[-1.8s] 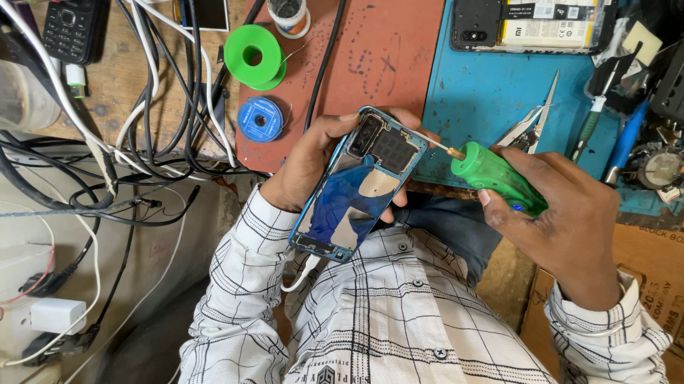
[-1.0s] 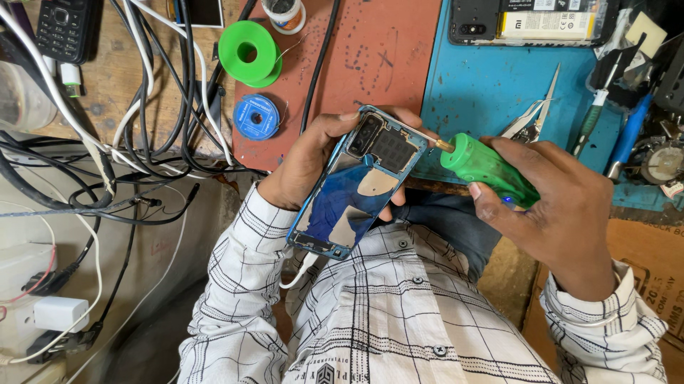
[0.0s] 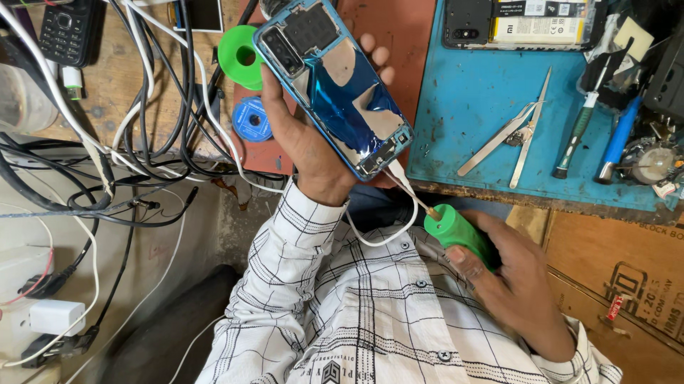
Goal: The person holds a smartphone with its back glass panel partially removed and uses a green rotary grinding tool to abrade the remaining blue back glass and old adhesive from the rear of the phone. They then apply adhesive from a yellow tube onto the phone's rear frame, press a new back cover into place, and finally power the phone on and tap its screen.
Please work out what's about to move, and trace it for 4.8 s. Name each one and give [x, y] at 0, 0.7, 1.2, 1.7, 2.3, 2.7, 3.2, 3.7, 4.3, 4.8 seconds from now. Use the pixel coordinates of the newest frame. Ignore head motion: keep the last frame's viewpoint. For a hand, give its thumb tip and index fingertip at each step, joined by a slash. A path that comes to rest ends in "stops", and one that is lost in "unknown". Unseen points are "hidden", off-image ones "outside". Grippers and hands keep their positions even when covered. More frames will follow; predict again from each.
green rotary grinding tool: [458, 235] [437, 239] [434, 241] [428, 238] [425, 235] [424, 233] [420, 228] [419, 223] [415, 217] [412, 210]
white phone charging cable: [395, 235] [397, 229] [397, 228] [395, 229] [427, 191] [434, 186] [436, 183] [436, 179] stops
left hand: [259, 72]/[341, 36] [262, 78]/[347, 39] [260, 82]/[343, 41] [260, 85]/[340, 42] [260, 91]/[336, 41] [261, 101]/[330, 42] [262, 102]/[330, 43] [265, 103]/[342, 50] [268, 100]/[355, 49] [274, 100]/[358, 48]
right hand: [448, 251]/[458, 219] [429, 250]/[435, 214] [423, 250]/[430, 215] [418, 250]/[427, 210] [415, 247]/[427, 207] [411, 247]/[425, 206] [407, 242]/[427, 199] [407, 238]/[428, 193] [404, 233]/[422, 185] [399, 225]/[416, 180]

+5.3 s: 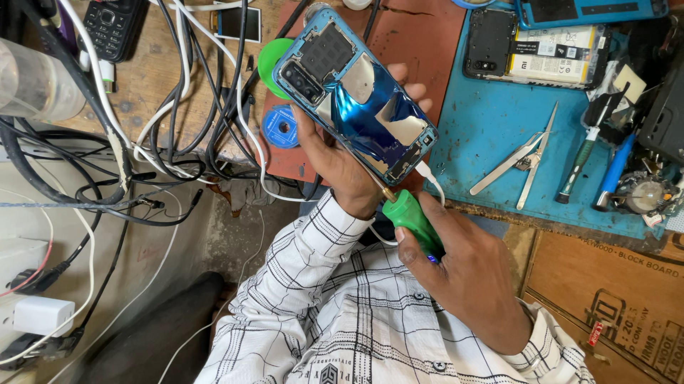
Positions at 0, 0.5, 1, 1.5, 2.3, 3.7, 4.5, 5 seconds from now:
blue smartphone with exposed back: [355, 98] [356, 97] [357, 97] [358, 96] [357, 95] [373, 118] [379, 120] [382, 122]
white phone charging cable: [441, 193] [442, 192] [441, 190] [440, 190] [444, 189] [464, 194] [467, 196] [471, 199]
left hand: [293, 111]/[378, 70] [293, 113]/[380, 70] [293, 113]/[381, 72] [293, 112]/[386, 71] [294, 107]/[362, 58] [275, 115]/[326, 72] [285, 111]/[331, 74] [289, 111]/[334, 79]
right hand: [399, 237]/[419, 193] [394, 232]/[416, 189] [393, 229]/[414, 187] [393, 224]/[411, 173] [403, 233]/[420, 192] stops

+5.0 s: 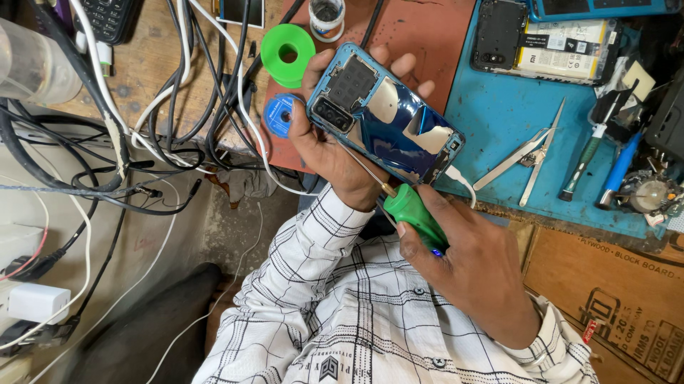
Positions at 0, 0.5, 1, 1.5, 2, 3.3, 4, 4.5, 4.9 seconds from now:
blue smartphone with exposed back: [385, 115] [387, 115] [388, 117] [383, 117] [376, 114] [385, 78] [384, 76] [419, 75] [419, 78]
green rotary grinding tool: [415, 215] [411, 212] [407, 209] [447, 208] [490, 202] [442, 250] [443, 254] [456, 217] [453, 213]
white phone charging cable: [472, 195] [471, 195] [471, 196] [407, 250] [415, 258] [395, 230] [397, 229] [378, 222] [376, 221]
left hand: [290, 101]/[337, 69] [293, 102]/[339, 71] [292, 103]/[341, 74] [286, 94]/[350, 48] [298, 83]/[372, 48] [329, 68]/[406, 56] [336, 67]/[408, 50] [372, 65]/[435, 61] [372, 65]/[437, 63]
right hand: [402, 229]/[421, 183] [399, 227]/[420, 181] [393, 226]/[415, 178] [444, 220]/[451, 183] [494, 199]/[478, 164] [432, 259]/[442, 226] [432, 265]/[444, 227] [443, 231]/[459, 189] [442, 226]/[457, 184]

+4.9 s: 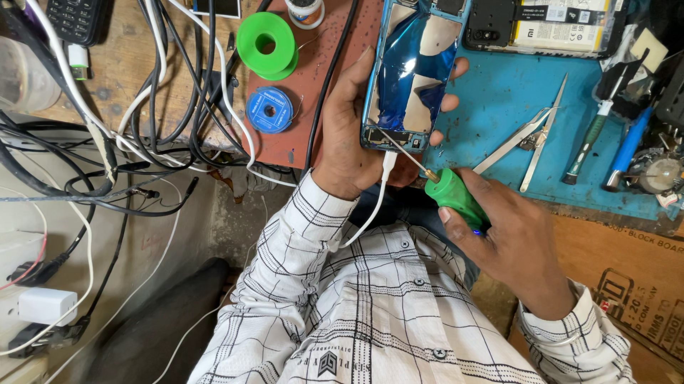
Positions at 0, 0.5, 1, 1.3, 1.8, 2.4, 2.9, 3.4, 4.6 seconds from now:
blue smartphone with exposed back: [414, 60] [412, 60] [410, 61] [408, 61] [406, 62] [403, 63] [408, 66] [437, 81] [437, 83]
green rotary grinding tool: [455, 199] [454, 200] [452, 200] [452, 201] [454, 202] [460, 202] [461, 203] [474, 197] [473, 199]
white phone charging cable: [375, 211] [374, 211] [372, 211] [372, 211] [370, 211] [367, 212] [363, 212] [352, 214] [349, 214]
left hand: [363, 49]/[432, 42] [362, 47]/[433, 41] [359, 46]/[430, 41] [358, 48]/[429, 39] [353, 50]/[426, 43] [351, 49]/[424, 44] [358, 50]/[431, 50] [386, 57]/[451, 75] [385, 58]/[450, 75]
right hand: [443, 213]/[458, 169] [441, 214]/[457, 172] [440, 218]/[454, 176] [441, 218]/[454, 175] [444, 220]/[455, 176] [451, 221]/[460, 176] [451, 223]/[462, 176] [465, 220]/[474, 167] [464, 220]/[470, 174]

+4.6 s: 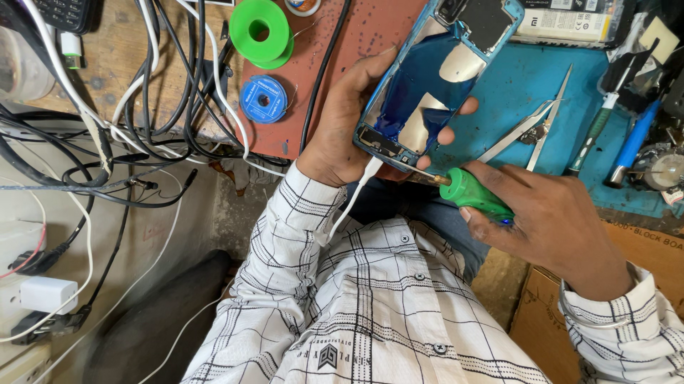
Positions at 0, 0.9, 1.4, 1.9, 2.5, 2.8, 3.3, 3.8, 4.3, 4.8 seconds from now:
blue smartphone with exposed back: [438, 75] [433, 72] [434, 76] [435, 76] [431, 73] [428, 74] [427, 72] [419, 71] [417, 70] [429, 75]
green rotary grinding tool: [474, 194] [490, 202] [490, 205] [491, 206] [493, 206] [494, 207] [500, 208] [506, 205] [505, 202] [497, 202]
left hand: [385, 48]/[452, 66] [376, 46]/[448, 67] [377, 47]/[447, 66] [378, 47]/[449, 65] [373, 45]/[446, 66] [369, 44]/[444, 64] [366, 43]/[443, 63] [361, 41]/[439, 58] [365, 40]/[440, 58] [374, 50]/[447, 69]
right hand: [465, 216]/[472, 169] [479, 225]/[487, 178] [475, 224]/[486, 181] [478, 225]/[487, 181] [477, 227]/[485, 178] [479, 229]/[490, 182] [490, 234]/[497, 185] [494, 229]/[502, 179] [492, 226]/[506, 177] [480, 227]/[498, 180]

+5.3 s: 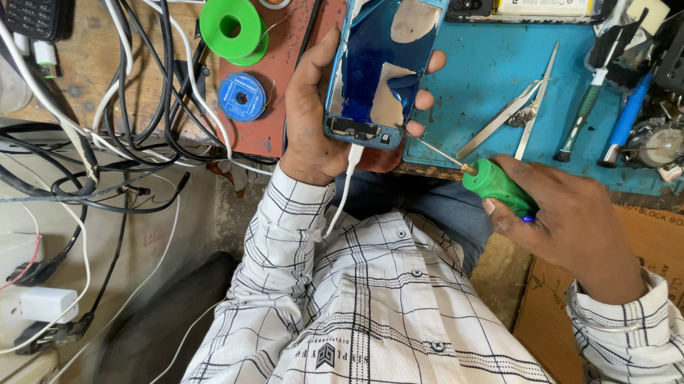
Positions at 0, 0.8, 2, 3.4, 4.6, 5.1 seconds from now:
blue smartphone with exposed back: [385, 51] [335, 33] [304, 39] [338, 37] [362, 49] [365, 44]
green rotary grinding tool: [497, 187] [498, 181] [469, 177] [479, 182] [493, 154] outside
white phone charging cable: [343, 199] [372, 206] [386, 200] [389, 202] [394, 234] [382, 219]
left hand: [325, 30]/[410, 27] [280, 35]/outside [254, 61]/outside [374, 72]/[376, 36] [355, 60]/[350, 25] [371, 65]/outside
right hand: [486, 208]/[501, 159] [493, 201]/[502, 153] [461, 195]/[480, 149] [473, 198]/[484, 158] [489, 155]/[494, 112] [645, 151]/outside

